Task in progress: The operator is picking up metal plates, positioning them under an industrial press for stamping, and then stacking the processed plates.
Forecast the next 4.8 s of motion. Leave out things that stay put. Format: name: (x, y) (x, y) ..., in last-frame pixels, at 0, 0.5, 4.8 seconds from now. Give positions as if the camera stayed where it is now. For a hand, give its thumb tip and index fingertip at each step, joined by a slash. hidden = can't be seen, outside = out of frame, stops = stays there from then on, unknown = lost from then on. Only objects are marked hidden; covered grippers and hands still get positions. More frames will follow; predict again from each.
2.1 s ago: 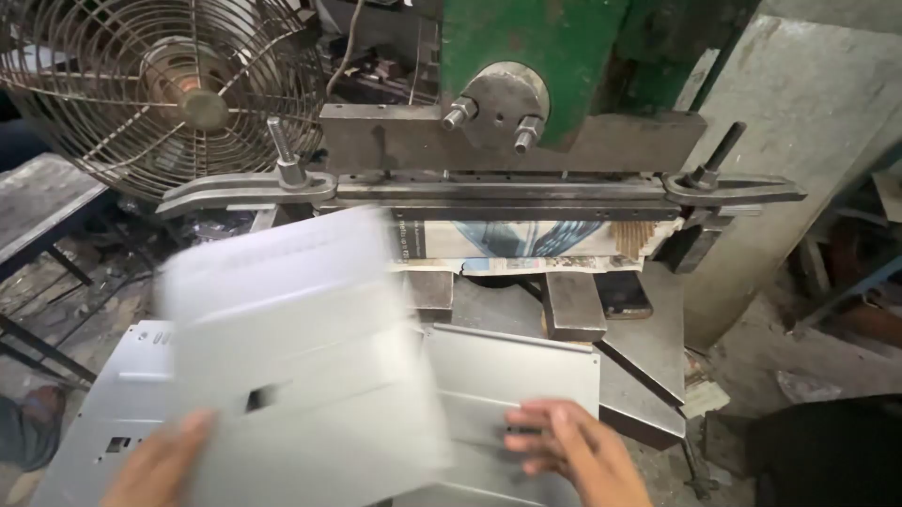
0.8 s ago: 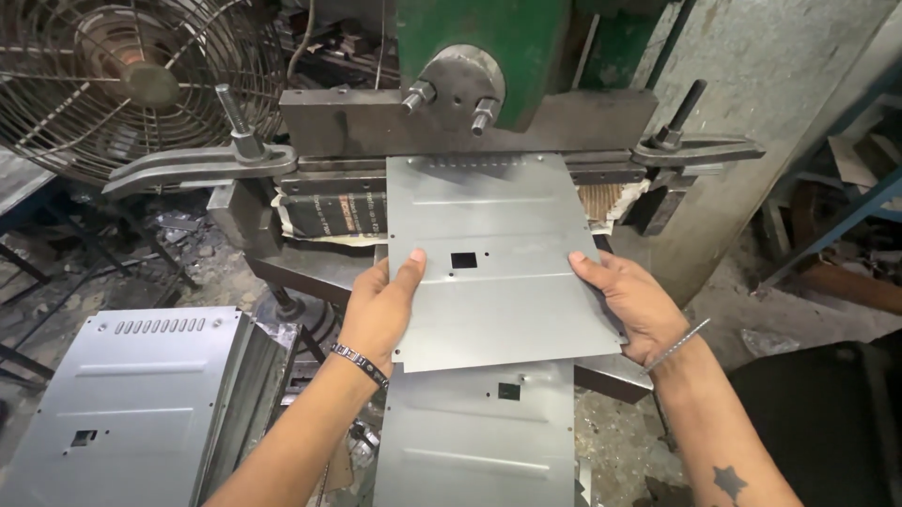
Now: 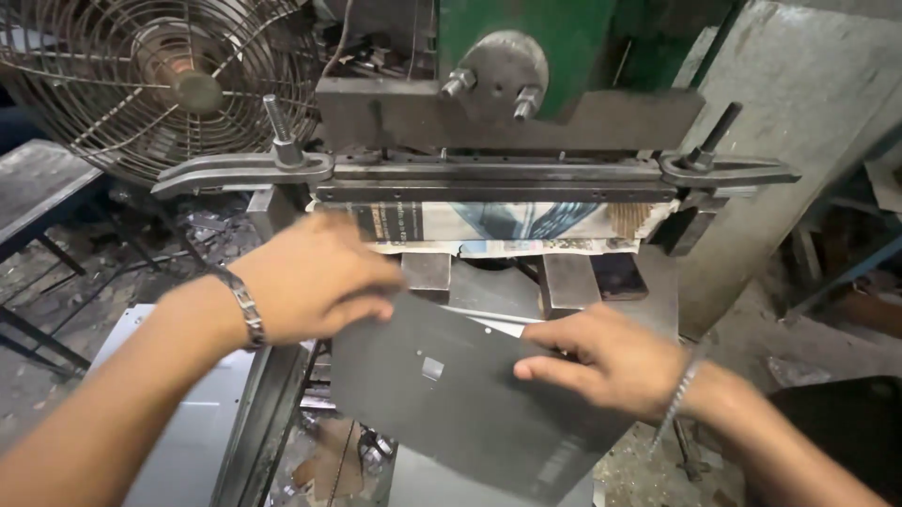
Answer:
gray vented metal plate: (472, 394) (515, 261) (498, 436)
gray vented metal plate: (176, 422) (176, 422) (413, 306)
left hand: (383, 303)/(395, 269) (428, 274)/(446, 287) (353, 425)/(375, 431)
right hand: (522, 363)/(537, 333) (604, 270)/(581, 284) (583, 300)/(521, 329)

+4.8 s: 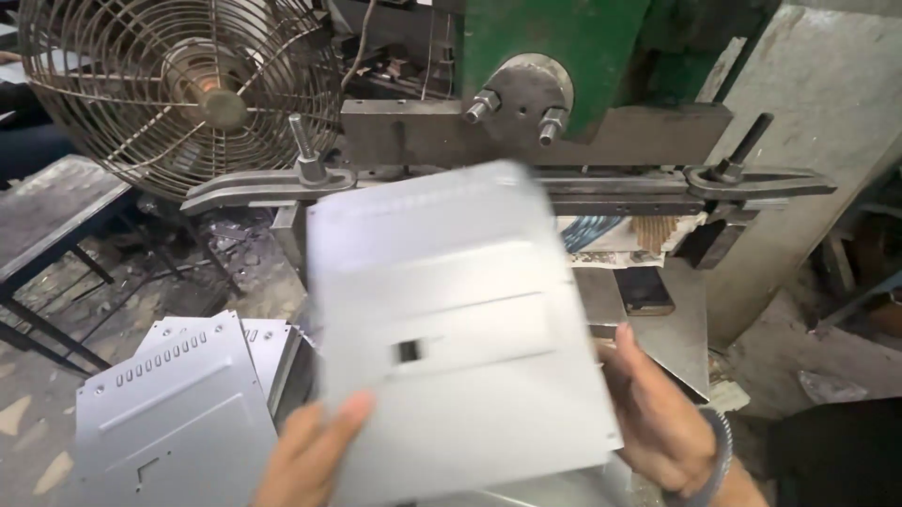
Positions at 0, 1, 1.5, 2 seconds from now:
gray vented metal plate: (451, 338) (542, 291) (531, 297) (476, 411)
left hand: (377, 445)/(398, 451) (469, 313)/(475, 345) (477, 365)/(491, 352) (427, 330)/(413, 249)
right hand: (614, 323)/(548, 350) (625, 297)/(608, 311) (615, 291)/(664, 235) (546, 420)/(544, 423)

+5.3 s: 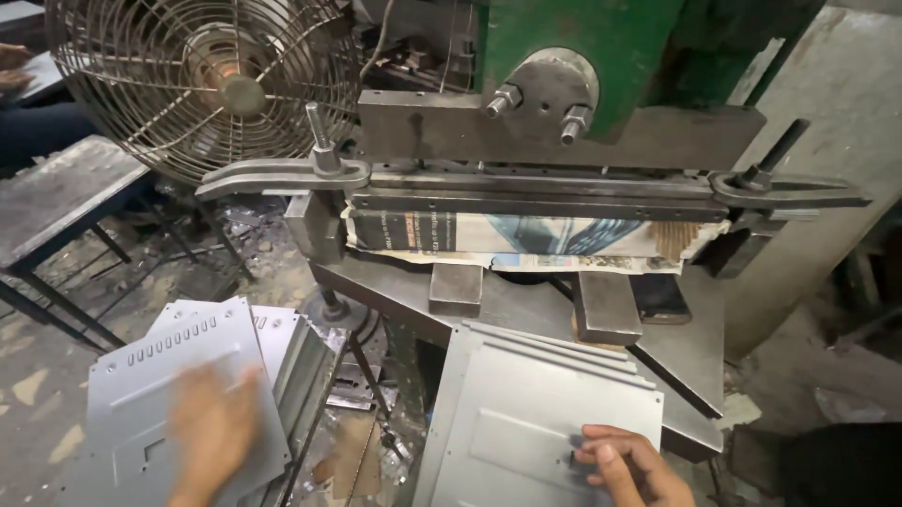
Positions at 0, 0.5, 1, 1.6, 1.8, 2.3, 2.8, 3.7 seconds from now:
gray vented metal plate: (186, 415) (138, 394) (548, 294) (555, 290) (556, 300) (512, 407) (556, 303) (568, 287)
left hand: (241, 386)/(204, 380) (53, 390)/(76, 407) (465, 294)/(481, 299) (479, 282)/(489, 293) (477, 293)/(482, 303) (450, 387)/(448, 358) (461, 296)/(441, 294) (475, 271)/(497, 290)
right hand: (610, 445)/(599, 451) (602, 440)/(585, 440) (637, 308)/(612, 318) (646, 299)/(617, 309) (639, 308)/(615, 309) (588, 366)/(600, 260) (640, 308)/(619, 322) (641, 279)/(622, 297)

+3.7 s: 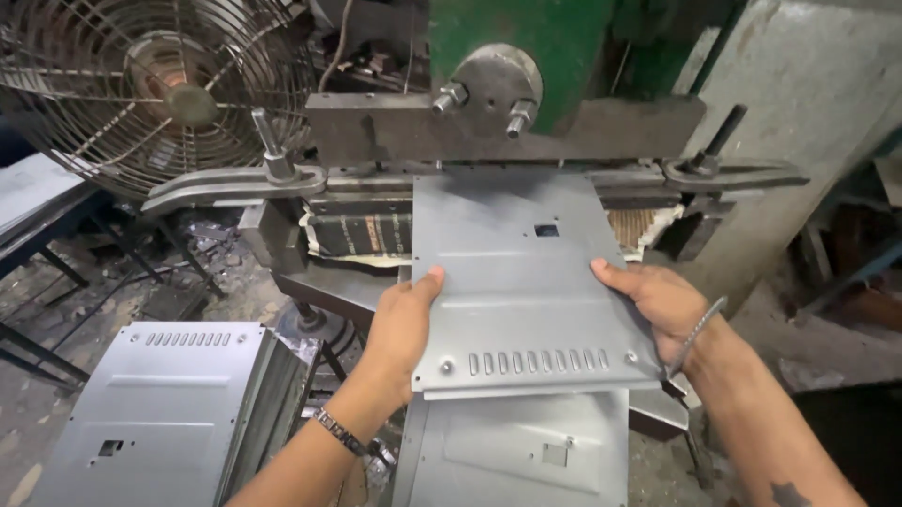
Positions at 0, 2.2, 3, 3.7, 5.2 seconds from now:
gray vented metal plate: (524, 279) (527, 447) stops
gray vented metal plate: (155, 430) (144, 438) (520, 280) (510, 333) (516, 294)
left hand: (436, 269)/(460, 286) outside/(49, 462) (441, 304)/(459, 308) (455, 427)/(462, 381) (436, 285)/(438, 289)
right hand: (597, 267)/(581, 285) (556, 429)/(545, 425) (613, 291)/(594, 300) (586, 317)/(611, 235) (593, 290)/(576, 301)

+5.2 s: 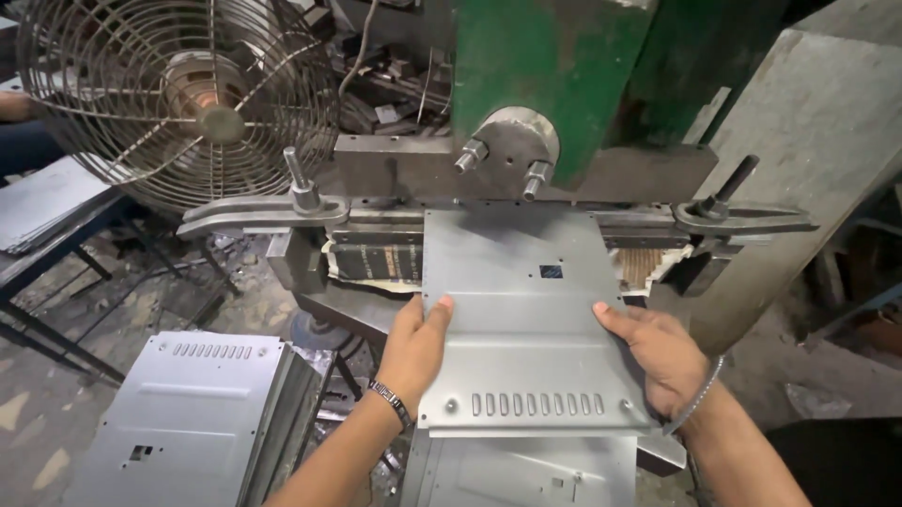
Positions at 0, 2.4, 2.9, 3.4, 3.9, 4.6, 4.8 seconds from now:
gray vented metal plate: (524, 313) (509, 436) (501, 458) (488, 479) stops
gray vented metal plate: (186, 437) (186, 437) (186, 437) (186, 437) (165, 492) (441, 343) (507, 318)
left hand: (447, 300)/(448, 302) (426, 436)/(419, 447) (445, 393)/(434, 392) (392, 355)/(393, 367) (134, 467)/(77, 483) (353, 380)/(369, 368) (439, 329)/(451, 340)

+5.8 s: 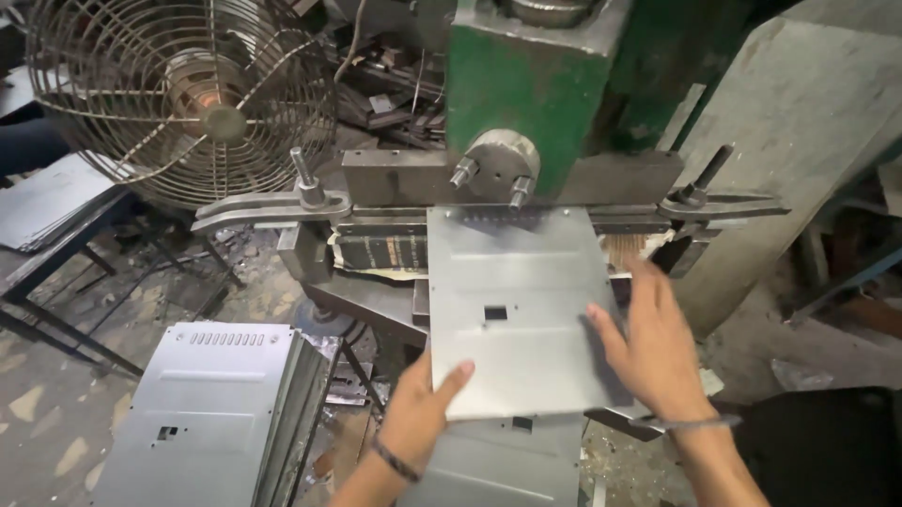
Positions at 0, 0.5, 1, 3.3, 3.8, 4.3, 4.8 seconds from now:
gray vented metal plate: (521, 310) (478, 420) (517, 304) (495, 442) stops
gray vented metal plate: (204, 420) (204, 420) (204, 420) (204, 420) (325, 375) (428, 337) (515, 305)
left hand: (466, 368)/(467, 348) (425, 338)/(405, 279) (444, 284)/(456, 286) unknown
right hand: (587, 314)/(609, 277) (518, 408)/(527, 405) (584, 288)/(571, 296) (577, 408)/(564, 412) (553, 431)/(539, 437) (516, 408)/(490, 408) (598, 323)/(581, 327)

